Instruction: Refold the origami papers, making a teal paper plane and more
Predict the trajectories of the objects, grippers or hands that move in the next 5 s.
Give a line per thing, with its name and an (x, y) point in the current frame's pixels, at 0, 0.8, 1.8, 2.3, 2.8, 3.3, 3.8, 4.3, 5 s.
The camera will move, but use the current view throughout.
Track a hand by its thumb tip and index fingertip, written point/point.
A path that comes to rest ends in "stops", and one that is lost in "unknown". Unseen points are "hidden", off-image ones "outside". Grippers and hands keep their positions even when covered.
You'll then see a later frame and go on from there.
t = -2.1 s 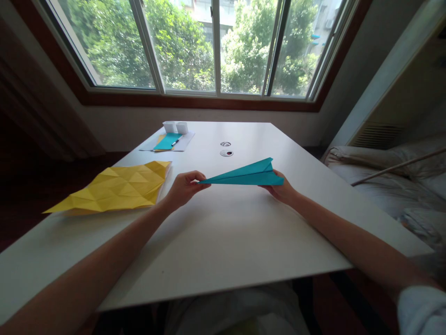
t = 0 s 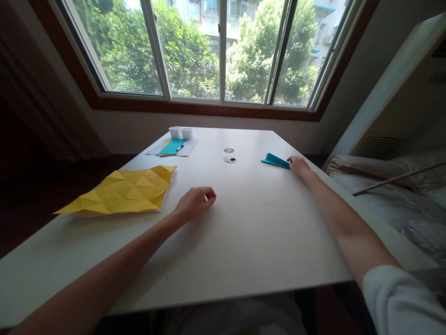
creased yellow origami paper: (125, 192) (124, 192) (231, 195) (243, 215) (244, 216) (242, 214) (242, 215) (237, 214) (235, 204)
left hand: (214, 198)/(214, 201) (173, 189)/(166, 187) (228, 217)/(229, 222) (235, 221)/(239, 213) unknown

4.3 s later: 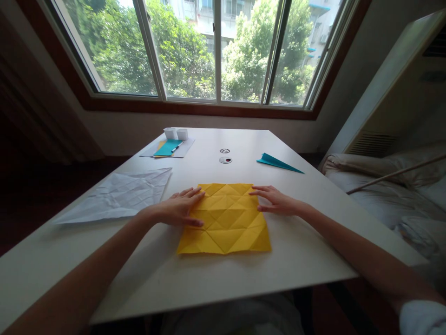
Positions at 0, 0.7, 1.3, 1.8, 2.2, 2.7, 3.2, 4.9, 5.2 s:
creased yellow origami paper: (226, 217) (224, 208) (228, 202) (235, 214) (234, 214) (234, 220) (234, 220) (234, 203) (233, 213)
left hand: (201, 222)/(204, 193) (207, 199)/(208, 188) (204, 200)/(207, 194) (203, 203)/(208, 205) (208, 205)/(211, 207) (231, 221)/(234, 215) (228, 231)/(226, 204) (192, 187)/(190, 189) (207, 205)/(207, 207)
right hand: (258, 212)/(249, 194) (252, 205)/(253, 188) (255, 197)/(253, 189) (260, 197)/(258, 198) (260, 198)/(256, 200) (245, 213)/(235, 206) (245, 233)/(239, 202) (266, 187)/(261, 184) (265, 196)/(259, 183)

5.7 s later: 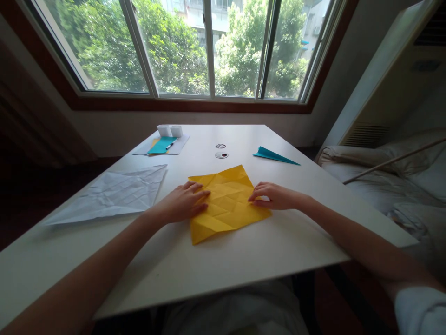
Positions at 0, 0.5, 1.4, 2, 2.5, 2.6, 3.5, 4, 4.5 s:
creased yellow origami paper: (227, 201) (229, 199) (229, 194) (231, 205) (231, 204) (231, 205) (231, 203) (232, 204) (233, 209)
left hand: (207, 203)/(211, 194) (205, 200)/(199, 180) (201, 190)/(202, 188) (198, 197)/(205, 200) (218, 219)/(229, 209) (219, 222)/(228, 209) (220, 221)/(228, 225) (227, 217)/(225, 222) (231, 215)/(233, 203)
right hand: (256, 204)/(249, 205) (254, 196)/(255, 182) (259, 187)/(253, 185) (262, 191)/(256, 195) (248, 214)/(237, 204) (248, 216)/(236, 207) (248, 219)/(243, 219) (241, 213)/(240, 216) (237, 216)/(229, 199)

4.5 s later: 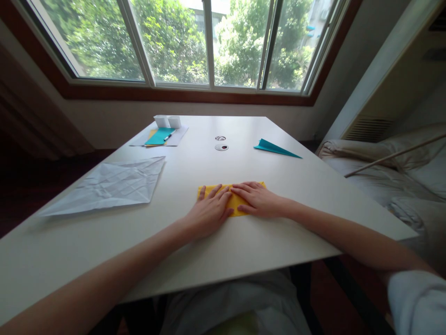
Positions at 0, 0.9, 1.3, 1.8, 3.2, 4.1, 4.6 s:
creased yellow origami paper: (233, 201) (233, 201) (229, 192) (238, 198) (226, 193) (228, 185) (228, 198)
left hand: (231, 207)/(233, 195) (217, 217)/(205, 190) (209, 208)/(207, 184) unknown
right hand: (238, 208)/(230, 191) (263, 214)/(260, 180) (262, 203)/(249, 191) (266, 166)/(261, 166) (258, 190)/(253, 174) (264, 180)/(262, 180) (267, 181)/(263, 184)

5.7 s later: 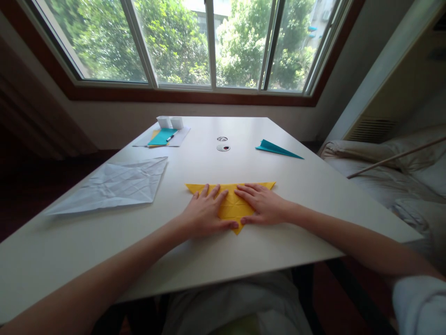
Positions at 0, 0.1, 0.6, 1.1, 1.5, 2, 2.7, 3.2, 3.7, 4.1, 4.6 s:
left hand: (236, 224)/(228, 193) (237, 224)/(228, 193) (231, 215)/(225, 192) (214, 209)/(202, 187) (213, 208)/(202, 188) (232, 200)/(229, 189) (229, 201)/(224, 187) (211, 202)/(203, 192) (204, 205)/(197, 196) (204, 205)/(201, 189) (204, 197)/(199, 173)
right hand: (241, 223)/(234, 192) (241, 223)/(233, 191) (248, 223)/(239, 187) (269, 202)/(261, 187) (265, 197)/(259, 186) (241, 197)/(236, 188) (247, 196)/(244, 185) (265, 194)/(259, 185) (267, 200)/(257, 183) (265, 194)/(256, 189) (264, 183)/(260, 185)

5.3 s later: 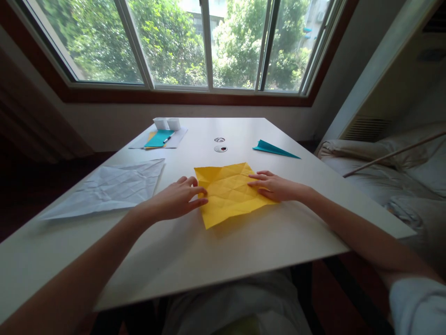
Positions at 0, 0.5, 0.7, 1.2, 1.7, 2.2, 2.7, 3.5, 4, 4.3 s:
creased yellow origami paper: (229, 193) (228, 202) (229, 201) (231, 195) (229, 185) (227, 199) (231, 207) (230, 206) stops
left hand: (207, 200)/(207, 196) (201, 203)/(204, 188) (201, 198)/(203, 182) (196, 192)/(195, 186) (191, 186)/(192, 186) (189, 188)/(192, 190) (224, 205)/(223, 202) (230, 228)/(227, 197) (219, 209)/(203, 190) (218, 210)/(202, 189)
right hand: (260, 191)/(248, 186) (252, 198)/(248, 194) (256, 194)/(250, 175) (258, 189)/(254, 176) (265, 182)/(262, 182) (264, 183)/(258, 188) (244, 202)/(237, 198) (237, 226)/(231, 197) (241, 210)/(238, 192) (250, 202)/(253, 188)

